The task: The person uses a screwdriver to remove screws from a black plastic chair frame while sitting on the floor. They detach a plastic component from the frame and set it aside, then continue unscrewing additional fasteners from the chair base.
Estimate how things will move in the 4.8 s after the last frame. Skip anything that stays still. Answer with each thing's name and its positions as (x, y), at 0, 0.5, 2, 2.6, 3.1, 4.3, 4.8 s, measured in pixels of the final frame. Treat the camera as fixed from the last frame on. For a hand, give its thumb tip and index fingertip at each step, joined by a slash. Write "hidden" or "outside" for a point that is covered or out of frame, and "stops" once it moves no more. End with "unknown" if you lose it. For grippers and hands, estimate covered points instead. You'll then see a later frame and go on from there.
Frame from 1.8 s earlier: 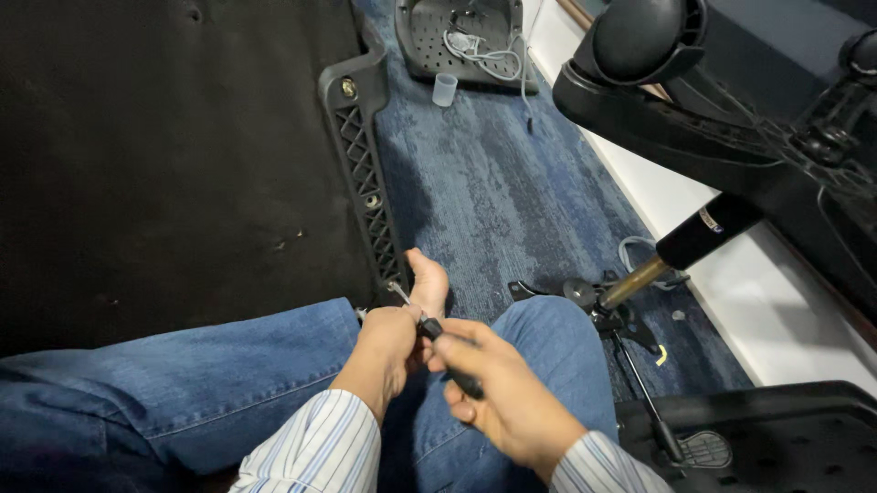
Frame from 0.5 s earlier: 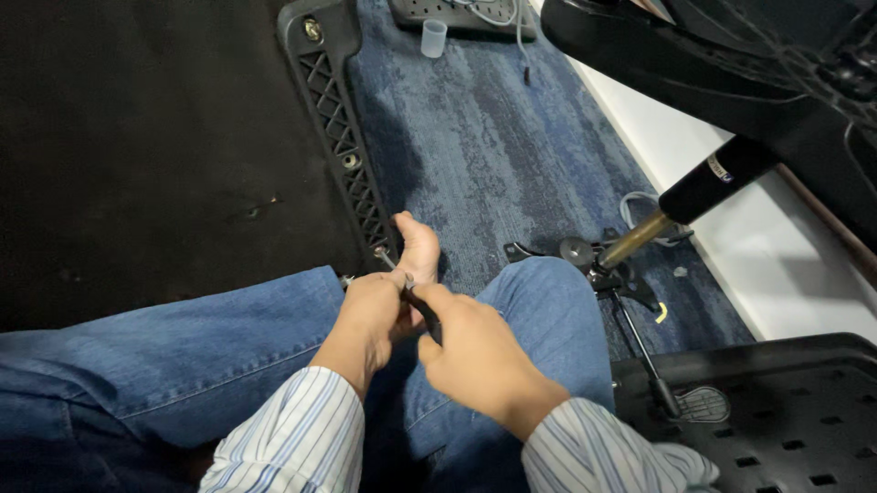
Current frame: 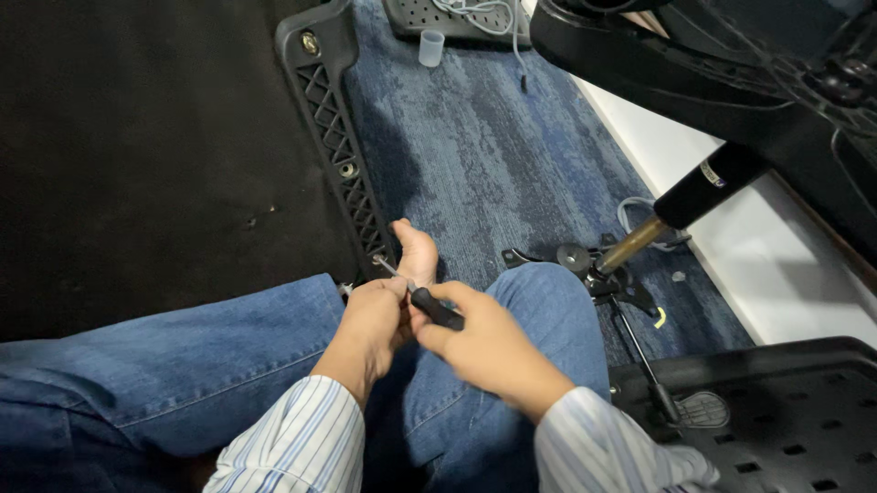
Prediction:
black-handled screwdriver: (425, 301) (425, 309) (429, 315) (432, 321) (434, 316) (427, 318) (425, 313)
left hand: (400, 281)/(414, 291) (406, 279)/(419, 295) (410, 287)/(428, 304) (413, 287)/(428, 301) stops
right hand: (423, 334)/(420, 314) (422, 333)/(412, 291) (424, 348)/(429, 311) (442, 313)/(423, 330) (437, 306)/(425, 321) (427, 345)/(427, 318) (429, 339)/(427, 302)

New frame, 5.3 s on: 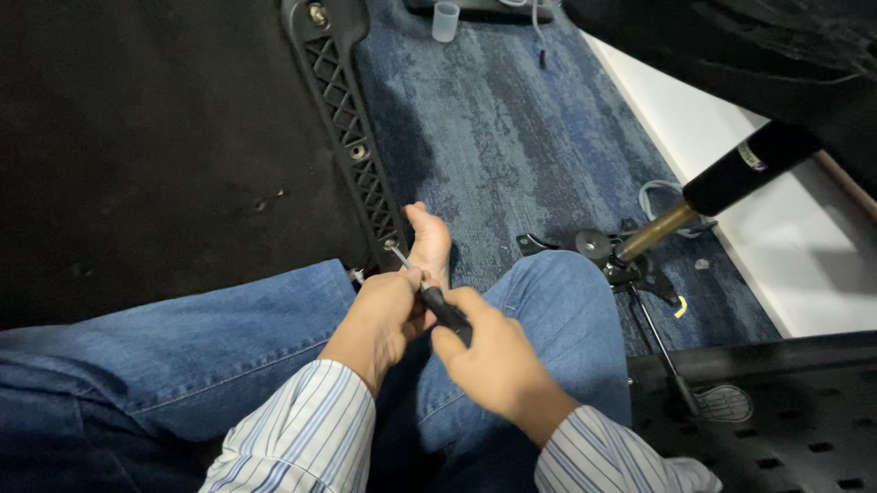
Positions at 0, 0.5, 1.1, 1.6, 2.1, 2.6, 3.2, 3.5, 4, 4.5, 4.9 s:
right hand: (434, 328)/(437, 304) (432, 324)/(432, 295) (441, 337)/(435, 313) (442, 330)/(431, 283) (447, 328)/(431, 290) (439, 323)/(434, 289) (454, 296)/(435, 299) (421, 337)/(424, 286) (431, 331)/(429, 287) (437, 332)/(424, 289) (433, 322)/(419, 279)

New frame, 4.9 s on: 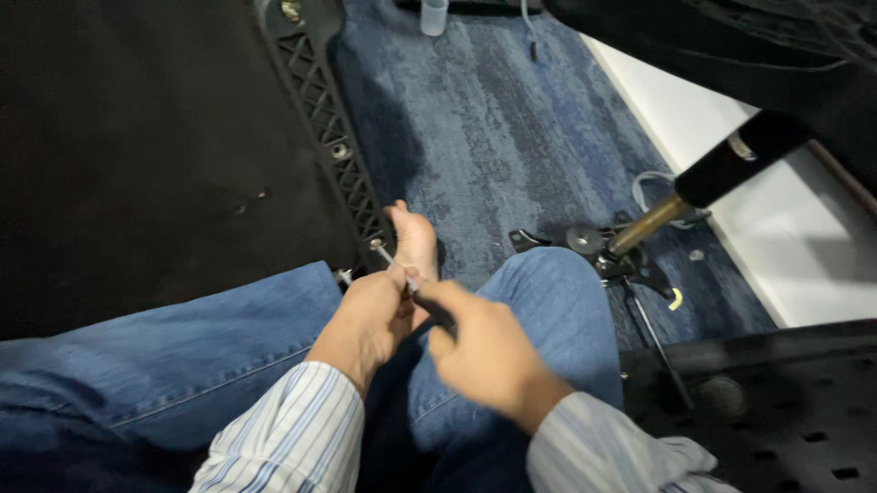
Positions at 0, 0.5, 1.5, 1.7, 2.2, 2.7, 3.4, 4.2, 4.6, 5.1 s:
black-handled screwdriver: (425, 300) (419, 300) (429, 299) (428, 300) (423, 303) (430, 305) (433, 301) (437, 290) (437, 282) (434, 295)
right hand: (431, 319)/(415, 276) (423, 327)/(415, 294) (428, 331)/(423, 297) (432, 340)/(429, 304) (421, 329)/(426, 289) (430, 331)/(430, 306) (451, 312)/(432, 303) (456, 286)/(430, 289) (458, 284)/(438, 273) (450, 288)/(424, 280)

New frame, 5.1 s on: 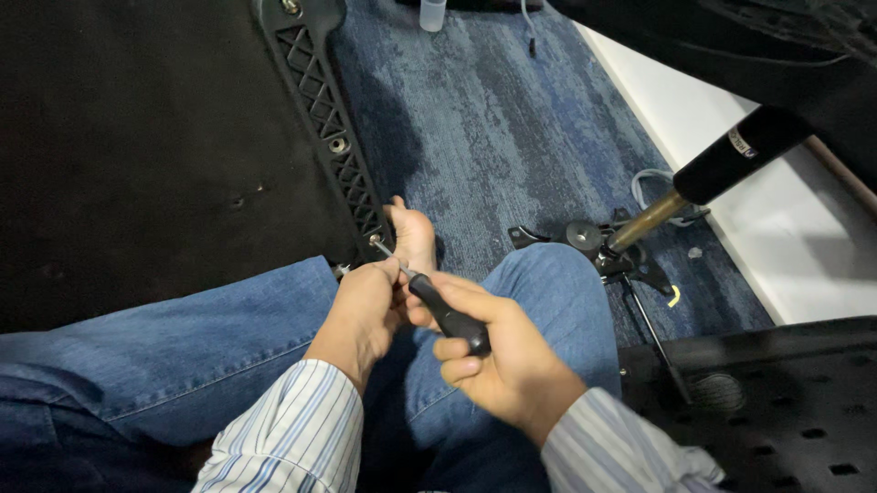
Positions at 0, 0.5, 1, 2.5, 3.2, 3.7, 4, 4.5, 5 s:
black-handled screwdriver: (432, 297) (428, 303) (426, 298) (416, 297) (413, 296) (417, 303) (408, 295) (413, 301) (413, 309)
right hand: (448, 290)/(421, 282) (442, 301)/(422, 289) (442, 285)/(416, 296) (414, 331)/(409, 301) (417, 324)/(411, 298) (434, 310)/(423, 300) (401, 318)/(401, 269) (405, 333)/(411, 292) (425, 309)/(412, 303)

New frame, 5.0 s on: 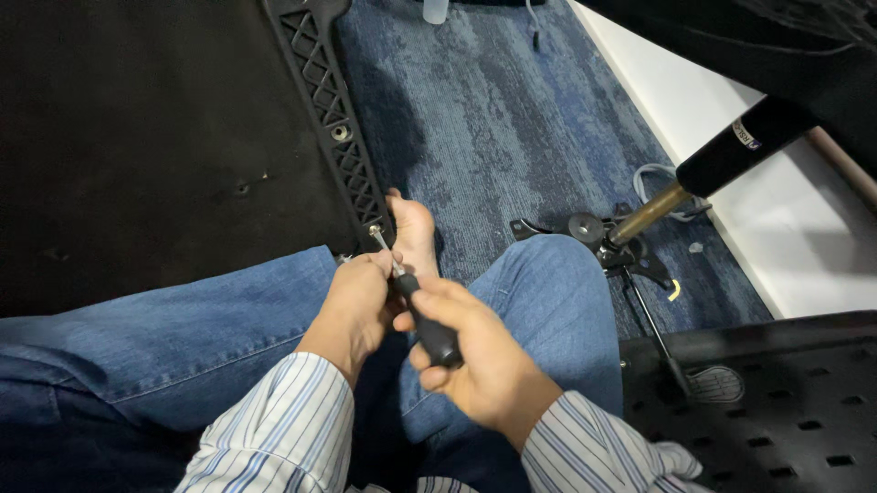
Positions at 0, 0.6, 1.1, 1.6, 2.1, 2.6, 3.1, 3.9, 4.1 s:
black-handled screwdriver: (414, 297) (416, 286) (411, 284) (412, 288) (418, 296) (368, 319) (360, 318) stops
small metal screw: (374, 230) (376, 229) (374, 230) (378, 225) (377, 228) (379, 212) hidden hidden hidden
left hand: (388, 254)/(402, 258) (391, 248)/(409, 262) (395, 249)/(416, 264) (398, 253)/(413, 261) (399, 256)/(411, 258) (357, 264)/(369, 265) (344, 263)/(361, 266) stops
right hand: (427, 297)/(414, 291) (416, 316)/(411, 300) (415, 318)/(416, 276) (397, 335)/(412, 272) (428, 298)/(412, 292) (390, 217)/(391, 210) (382, 209)/(386, 214) (372, 211)/(381, 212) (370, 207)/(380, 212)

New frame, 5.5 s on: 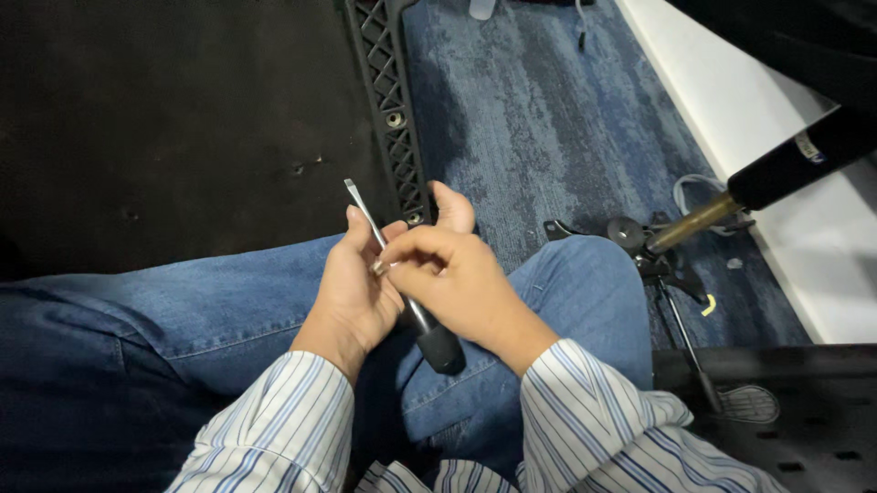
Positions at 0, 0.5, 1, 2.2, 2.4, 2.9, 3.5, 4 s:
black-handled screwdriver: (404, 290) (435, 292) (422, 332) (363, 288) (334, 283) (342, 206) (369, 148) (365, 171)
black plastic chair armrest: (389, 96) (389, 96) (389, 96) (396, 92) (396, 86) (393, 117) (427, 87) (429, 89)
left hand: (349, 209)/(406, 228) (366, 222)/(399, 228) (395, 223)/(416, 241) (325, 215)/(343, 231) (288, 209)/(306, 231) (331, 111)/(350, 108) (412, 33)/(420, 61) (431, 57)/(448, 63)
right hand: (395, 276)/(390, 265) (421, 279)/(430, 235) (412, 294)/(401, 295) (368, 136)/(430, 94) (370, 124)/(413, 95) (365, 183)/(408, 139) (461, 50)/(456, 75) (444, 66)/(435, 90)

